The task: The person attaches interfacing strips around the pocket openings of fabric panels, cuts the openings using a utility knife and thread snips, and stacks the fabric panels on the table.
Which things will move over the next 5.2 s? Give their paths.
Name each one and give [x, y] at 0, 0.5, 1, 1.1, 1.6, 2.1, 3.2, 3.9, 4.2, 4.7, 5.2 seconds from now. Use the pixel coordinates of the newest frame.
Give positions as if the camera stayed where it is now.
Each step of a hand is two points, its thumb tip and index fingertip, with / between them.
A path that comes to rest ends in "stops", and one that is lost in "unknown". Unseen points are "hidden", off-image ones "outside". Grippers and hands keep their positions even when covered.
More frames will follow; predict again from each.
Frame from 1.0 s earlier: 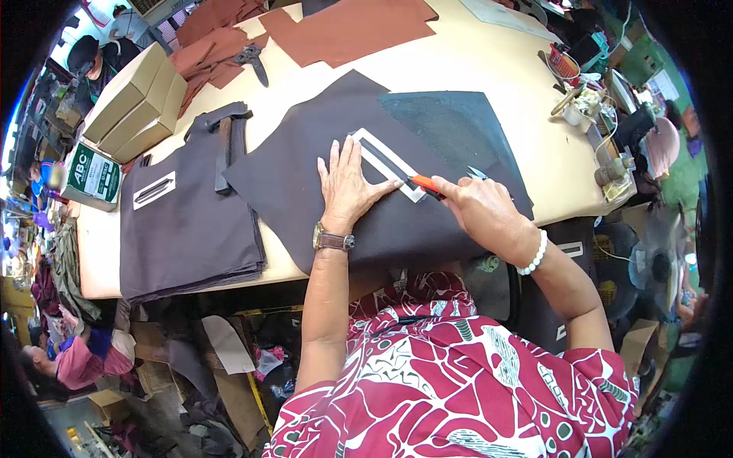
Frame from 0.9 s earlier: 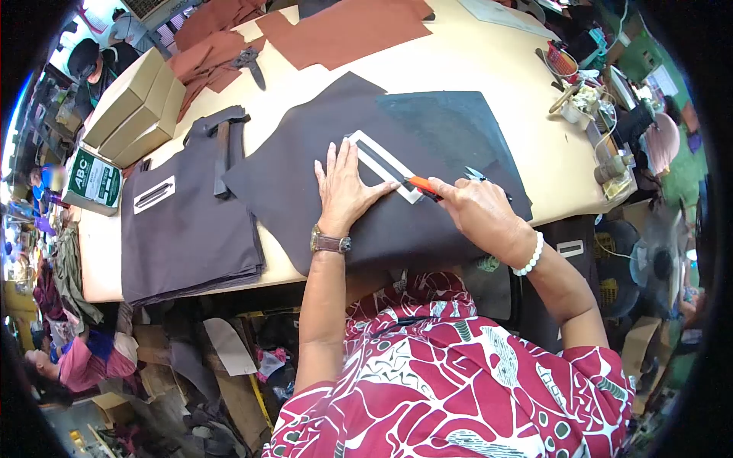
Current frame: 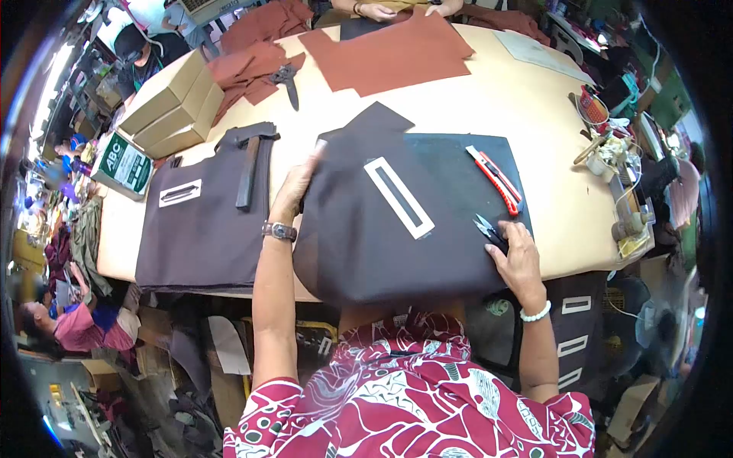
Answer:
dark fabric panel with white pocket strip: [389, 215] [389, 218] [401, 229] [400, 227] [400, 229] [395, 239] [409, 251] [409, 250] [405, 249] [403, 262] [373, 240]
black thread snips: [493, 235] [405, 173] [420, 222] [422, 223] [422, 229] [419, 233] [426, 249] [423, 242] [443, 259] [427, 220] [449, 270]
left hand: [320, 154]/[328, 166] [355, 157]/[360, 170] [388, 194]/[384, 189] [388, 196]/[383, 188] [386, 207]/[383, 197] [391, 210]/[390, 205] [405, 229]/[400, 218] [404, 224]/[402, 219] [405, 229]/[396, 220] [398, 238]/[400, 228] [346, 207]/[338, 192]
right hand: [495, 242]/[502, 225] [405, 184]/[400, 167] [427, 215]/[422, 210] [431, 219]/[427, 214] [426, 216]/[426, 216] [423, 223]/[427, 218] [433, 247]/[438, 239] [433, 245]/[435, 239] [431, 254]/[435, 241] [408, 230]/[416, 226] [436, 277]/[435, 269]

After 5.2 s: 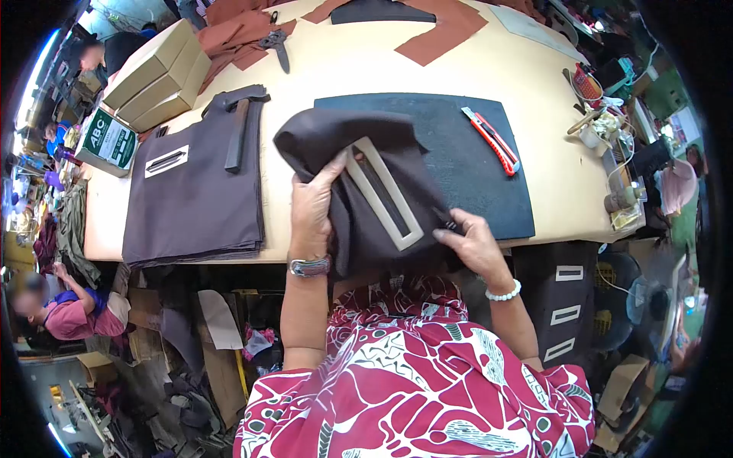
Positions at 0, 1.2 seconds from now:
dark fabric panel with white pocket strip: [372, 192] [233, 194]
black thread snips: [450, 224] [457, 187]
left hand: [345, 156]/[336, 143] [287, 158]/[289, 165]
right hand: [436, 232]/[435, 224] [463, 178]/[446, 181]

